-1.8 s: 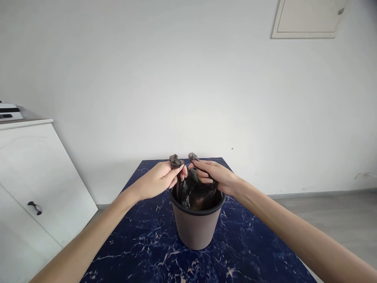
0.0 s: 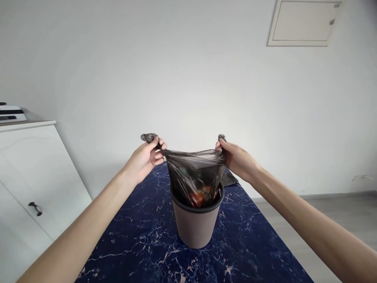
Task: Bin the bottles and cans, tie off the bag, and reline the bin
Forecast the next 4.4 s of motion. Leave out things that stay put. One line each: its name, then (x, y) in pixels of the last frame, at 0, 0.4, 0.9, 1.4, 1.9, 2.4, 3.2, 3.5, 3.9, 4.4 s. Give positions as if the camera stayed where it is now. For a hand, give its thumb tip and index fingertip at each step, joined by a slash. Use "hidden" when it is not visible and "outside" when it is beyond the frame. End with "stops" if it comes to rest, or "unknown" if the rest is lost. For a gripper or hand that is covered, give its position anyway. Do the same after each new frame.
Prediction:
filled black trash bag: (196, 178) (195, 182) (194, 191) (198, 188) (205, 187) (201, 189) (197, 187) (197, 187) (196, 188) (194, 193)
left hand: (162, 135)/(161, 145) (172, 144)/(169, 158) (192, 160)/(197, 161) (196, 175)/(187, 151) (204, 173)/(199, 178) (198, 170)/(197, 175) (199, 160)/(200, 153) (200, 158)/(201, 158) (185, 160)/(184, 164) (168, 176)/(166, 180)
right hand: (218, 138)/(219, 148) (218, 140)/(216, 151) (191, 165)/(192, 171) (189, 154)/(186, 169) (194, 150)/(197, 165) (205, 168)/(201, 178) (218, 169)/(191, 159) (215, 169)/(190, 161) (220, 180)/(198, 174) (232, 191)/(216, 187)

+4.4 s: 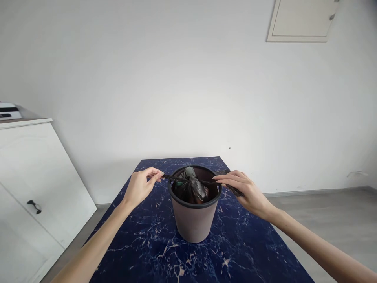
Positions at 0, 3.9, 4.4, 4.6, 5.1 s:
filled black trash bag: (192, 189) (255, 222) (254, 217) (251, 211) (244, 207)
left hand: (166, 173)/(164, 176) (170, 249)/(165, 237) unknown
right hand: (230, 187)/(214, 183) (260, 194)/(272, 199) (259, 189)/(271, 195) (256, 186)/(267, 191) (245, 184)/(256, 190)

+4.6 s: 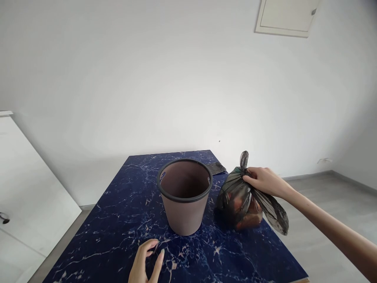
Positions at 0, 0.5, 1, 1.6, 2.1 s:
filled black trash bag: (240, 201) (233, 198) (235, 203) (240, 217) (237, 213)
right hand: (245, 177)/(254, 181) (234, 176)/(244, 181) (241, 179)/(257, 189) (251, 204)/(277, 223) (243, 213)/(259, 223)

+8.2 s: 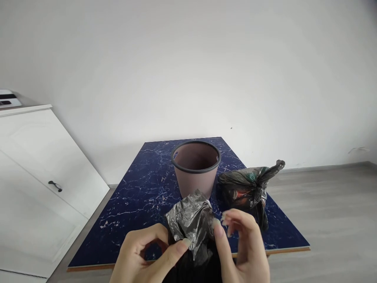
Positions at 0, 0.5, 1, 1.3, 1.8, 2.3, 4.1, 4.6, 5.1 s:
empty black bin liner: hidden (189, 245) (195, 251) (188, 246) (180, 247) (159, 242) (203, 211) (190, 229) (164, 264)

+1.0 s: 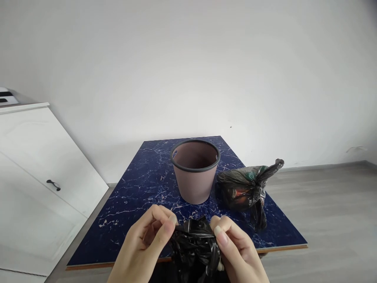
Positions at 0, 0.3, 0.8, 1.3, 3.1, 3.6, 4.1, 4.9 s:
empty black bin liner: (194, 250) (187, 245) (179, 246) (158, 241) (202, 210) (189, 228) (162, 263) (160, 242)
left hand: (175, 216)/(166, 239) (170, 211)/(168, 228) (159, 207)/(155, 217) (122, 192)/(127, 205) (199, 249)/(208, 237) unknown
right hand: (217, 227)/(219, 249) (207, 248)/(206, 235) (209, 234)/(214, 233) (168, 264)/(170, 231) unknown

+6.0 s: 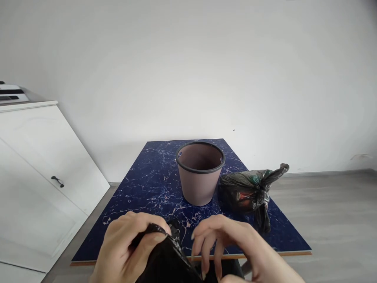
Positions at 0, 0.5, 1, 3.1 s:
left hand: (160, 224)/(167, 234) (177, 226)/(179, 241) (134, 208)/(143, 218) unknown
right hand: outside/(190, 245) outside outside/(195, 277) unknown

